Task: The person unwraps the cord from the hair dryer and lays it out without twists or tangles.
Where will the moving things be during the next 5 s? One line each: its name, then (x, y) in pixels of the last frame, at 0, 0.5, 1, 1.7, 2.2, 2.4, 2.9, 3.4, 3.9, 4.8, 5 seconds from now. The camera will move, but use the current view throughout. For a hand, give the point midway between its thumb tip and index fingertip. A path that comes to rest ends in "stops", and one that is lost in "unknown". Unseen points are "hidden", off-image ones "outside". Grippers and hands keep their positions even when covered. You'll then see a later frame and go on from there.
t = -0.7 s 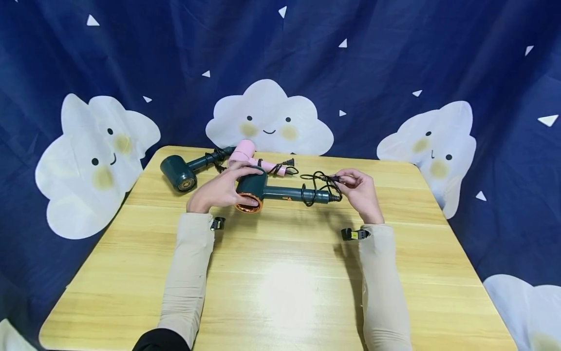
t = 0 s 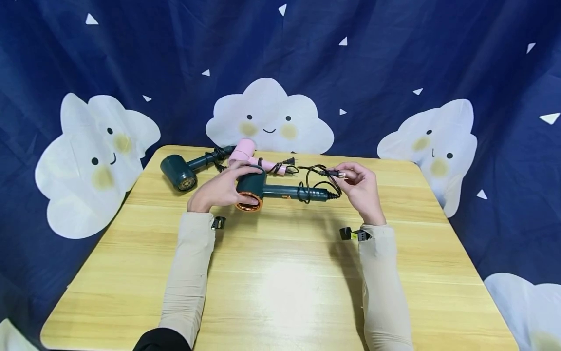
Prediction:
dark green hair dryer with orange ring: (265, 191) (263, 190) (262, 189) (257, 185) (254, 182) (254, 181) (255, 180) (258, 182) (262, 183) (266, 192) (267, 193)
left hand: (257, 188) (256, 187) (255, 187) (250, 182) (247, 180) (247, 180) (247, 179) (250, 180) (255, 182) (260, 189) (261, 189)
right hand: (332, 173) (324, 176) (319, 181) (308, 201) (303, 209) (303, 210) (301, 207) (304, 200) (315, 193) (330, 176) (331, 173)

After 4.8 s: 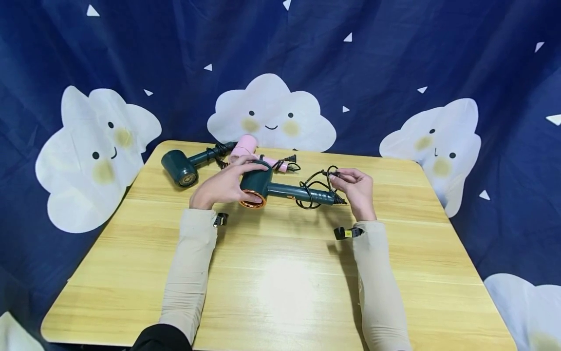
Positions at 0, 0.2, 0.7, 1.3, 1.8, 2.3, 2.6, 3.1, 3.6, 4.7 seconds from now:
dark green hair dryer with orange ring: (268, 189) (269, 190) (270, 191) (268, 192) (268, 192) (262, 187) (258, 183) (256, 182) (256, 180) (264, 187)
left hand: (262, 186) (263, 187) (263, 188) (263, 190) (263, 191) (256, 185) (252, 182) (251, 181) (250, 179) (258, 185)
right hand: (332, 174) (334, 171) (336, 165) (344, 159) (347, 158) (338, 164) (330, 173) (327, 195) (332, 203) (328, 187)

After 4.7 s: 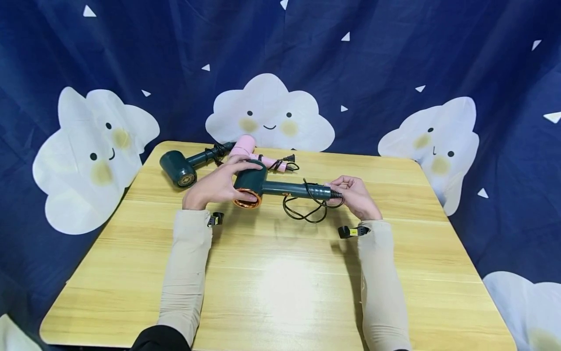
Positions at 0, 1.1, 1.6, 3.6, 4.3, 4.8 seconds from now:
right hand: (327, 187) (353, 161) (354, 161) (312, 193) (345, 166) (345, 173)

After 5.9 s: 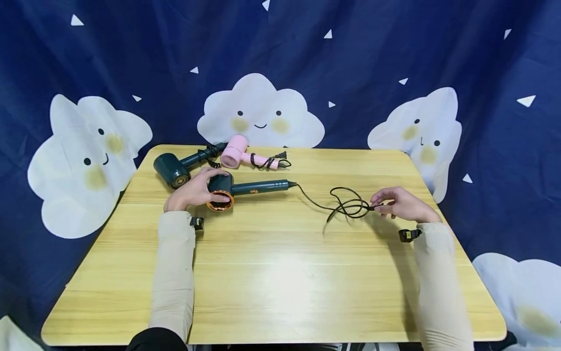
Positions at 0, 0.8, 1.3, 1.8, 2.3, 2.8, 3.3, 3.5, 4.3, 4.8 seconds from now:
dark green hair dryer with orange ring: (234, 188) (219, 184) (218, 179) (217, 174) stops
left hand: (225, 187) (211, 183) (211, 177) (209, 172) (203, 172) (204, 171) (148, 159) (150, 163) (166, 166) (160, 162)
right hand: (374, 207) (400, 198) (399, 193) (398, 190) (399, 192) (403, 187) (363, 155) (320, 158) (252, 168) (246, 162)

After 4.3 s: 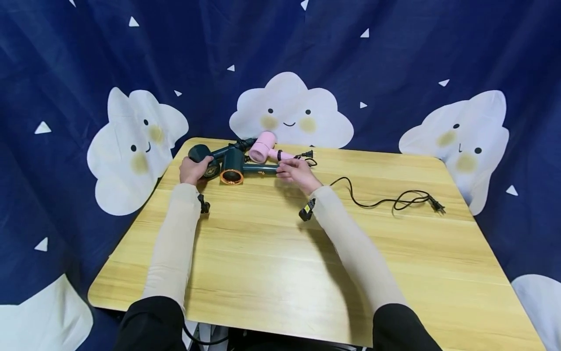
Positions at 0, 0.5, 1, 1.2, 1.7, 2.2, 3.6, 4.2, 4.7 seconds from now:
dark green hair dryer with gold cap: (211, 157) (212, 155) (211, 146) (215, 141) (241, 143) (260, 152) (296, 167) (293, 170) (292, 170)
left hand: (199, 158) (194, 154) (190, 145) (195, 140) (218, 142) (239, 147) (276, 159) (284, 172) (284, 176)
right hand: (278, 164) (273, 159) (274, 152) (277, 146) (293, 133) (308, 137) (342, 164) stops

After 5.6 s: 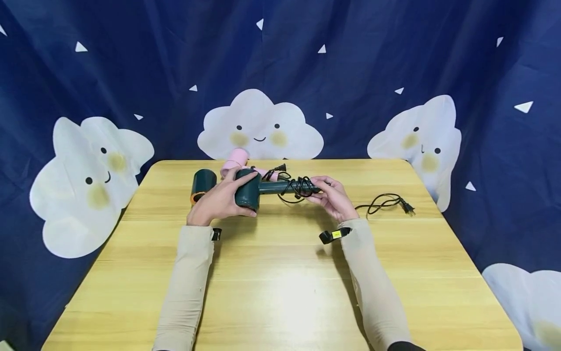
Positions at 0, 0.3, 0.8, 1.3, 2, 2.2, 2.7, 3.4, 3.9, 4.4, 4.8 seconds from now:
dark green hair dryer with gold cap: (259, 187) (258, 189) (258, 189) (260, 189) (265, 193) (267, 195) (268, 196) (266, 197) (266, 196) (261, 194) (256, 190)
left hand: (254, 194) (252, 196) (253, 195) (254, 196) (259, 199) (262, 201) (263, 202) (262, 202) (260, 202) (256, 199) (250, 195)
right hand: (311, 181) (311, 182) (318, 184) (303, 196) (314, 190) (316, 186) (319, 181) (323, 178) (321, 176) (314, 178) (308, 184)

